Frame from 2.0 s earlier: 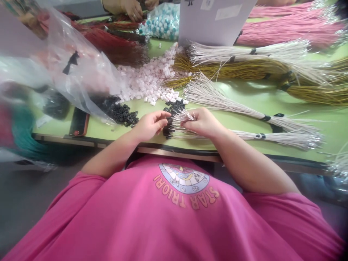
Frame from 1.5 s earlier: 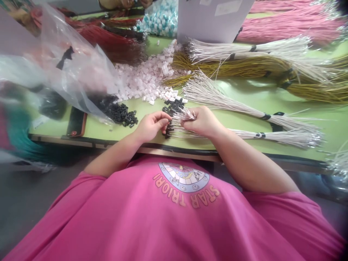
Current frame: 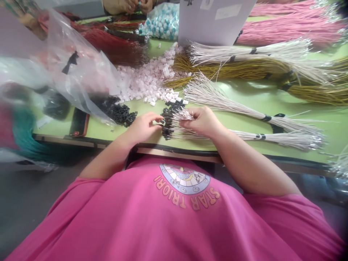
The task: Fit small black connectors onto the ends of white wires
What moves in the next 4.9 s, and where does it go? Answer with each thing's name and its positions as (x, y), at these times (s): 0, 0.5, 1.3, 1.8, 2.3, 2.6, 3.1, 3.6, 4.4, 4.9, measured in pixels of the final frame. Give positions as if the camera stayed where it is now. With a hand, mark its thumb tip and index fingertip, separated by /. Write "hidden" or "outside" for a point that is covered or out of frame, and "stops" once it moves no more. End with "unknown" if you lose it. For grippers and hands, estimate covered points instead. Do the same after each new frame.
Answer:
white wire bundle with black connectors: (245, 136) (245, 135) (244, 136) (245, 136) (221, 134) (250, 138) (246, 136) stops
small black connector: (162, 121) (163, 124) (176, 125) hidden hidden hidden hidden hidden hidden hidden
small black connector: hidden hidden hidden hidden hidden (164, 118) (163, 118) (173, 121) (172, 119) (173, 122)
left hand: (161, 126)/(162, 121) (160, 125)/(163, 126) (175, 126)/(173, 128) (151, 120)/(152, 119) (167, 119)/(168, 113) (162, 120)/(163, 119) (161, 121)/(163, 117) (173, 122)/(172, 123) (172, 121)/(173, 117) (173, 121)/(173, 119)
right hand: (180, 123)/(184, 125) (180, 123)/(192, 124) (182, 124)/(187, 125) (180, 123)/(184, 125) (201, 110)/(204, 114) (184, 122)/(183, 124) (185, 126)/(188, 128) (184, 125)/(192, 127) (183, 123)/(186, 126) (183, 122)/(189, 126)

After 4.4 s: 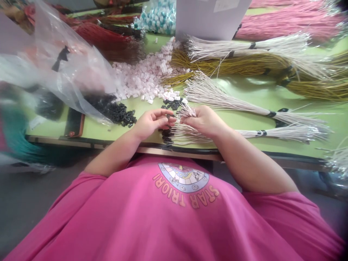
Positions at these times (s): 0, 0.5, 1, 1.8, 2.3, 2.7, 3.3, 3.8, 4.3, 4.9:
small black connector: hidden hidden hidden (147, 121) (148, 121) (164, 119) (172, 122) (172, 122) (175, 126) hidden
left hand: (170, 120)/(171, 115) (171, 119)/(171, 118) (172, 121)/(172, 119) (138, 127)/(139, 124) (147, 124)/(148, 118) (162, 124)/(164, 119) (173, 124)/(172, 120) (172, 123)/(172, 120) (176, 128)/(177, 125) (138, 119)/(141, 119)

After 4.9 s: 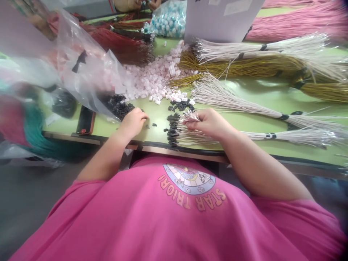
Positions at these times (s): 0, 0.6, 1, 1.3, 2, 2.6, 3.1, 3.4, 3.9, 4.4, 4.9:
small black connector: (147, 119) (178, 121) (178, 121) (178, 121) (180, 123) hidden hidden hidden hidden hidden hidden
small black connector: hidden hidden hidden hidden hidden hidden (154, 125) (176, 124) (177, 122) (182, 124) hidden
left hand: (145, 118)/(148, 119) (178, 120)/(176, 123) (178, 123)/(178, 120) (178, 122)/(178, 119) (180, 124)/(180, 121) (171, 126)/(173, 123) (153, 122)/(154, 123) (175, 124)/(177, 123) (176, 124)/(178, 121) (180, 126)/(182, 123) (161, 123)/(165, 121)

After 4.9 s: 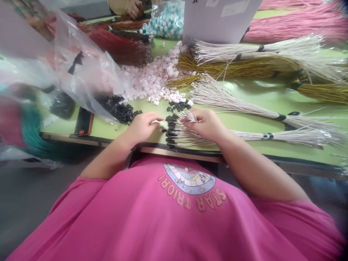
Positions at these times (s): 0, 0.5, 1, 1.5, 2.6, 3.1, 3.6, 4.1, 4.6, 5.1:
small black connector: hidden (157, 123) (178, 122) (179, 125) (181, 126) hidden hidden hidden hidden hidden
small black connector: hidden hidden hidden hidden hidden hidden (146, 112) (176, 120) (176, 122) (180, 125)
left hand: (160, 124)/(163, 122) (156, 125)/(158, 124) (179, 126)/(177, 122) (180, 127)/(178, 126) (181, 127)/(179, 127) (161, 122)/(164, 119) (145, 115)/(145, 113) (178, 121)/(175, 123) (176, 124)/(176, 121) (180, 128)/(180, 125)

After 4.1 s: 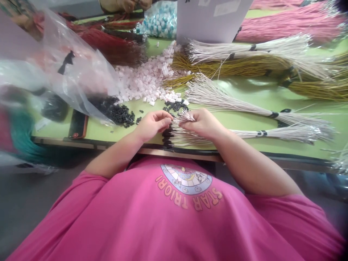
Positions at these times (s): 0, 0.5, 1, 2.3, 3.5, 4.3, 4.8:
pile of small black connectors: (119, 114) (119, 114) (119, 114) (119, 114) (119, 114) (121, 112) (133, 113)
small black connector: (172, 120) (172, 122) (176, 125) (176, 122) (179, 123) hidden hidden
left hand: (174, 121)/(171, 123) (172, 124)/(172, 121) (176, 128)/(176, 125) (176, 124)/(175, 121) (177, 125)/(179, 123) (139, 113)/(132, 100) (139, 114)/(134, 105)

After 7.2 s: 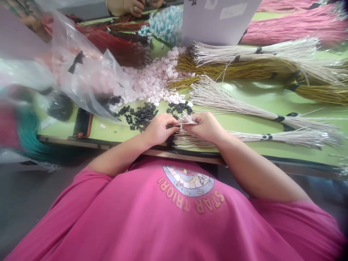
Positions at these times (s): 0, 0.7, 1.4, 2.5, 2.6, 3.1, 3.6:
small black connector: hidden (154, 107) (174, 123) (179, 124) (179, 124) hidden hidden
left hand: (179, 129)/(177, 128) (153, 108)/(154, 109) (170, 123)/(174, 122) (181, 125)/(178, 126) (179, 126)/(178, 127) (144, 103)/(146, 102) (149, 104)/(152, 105)

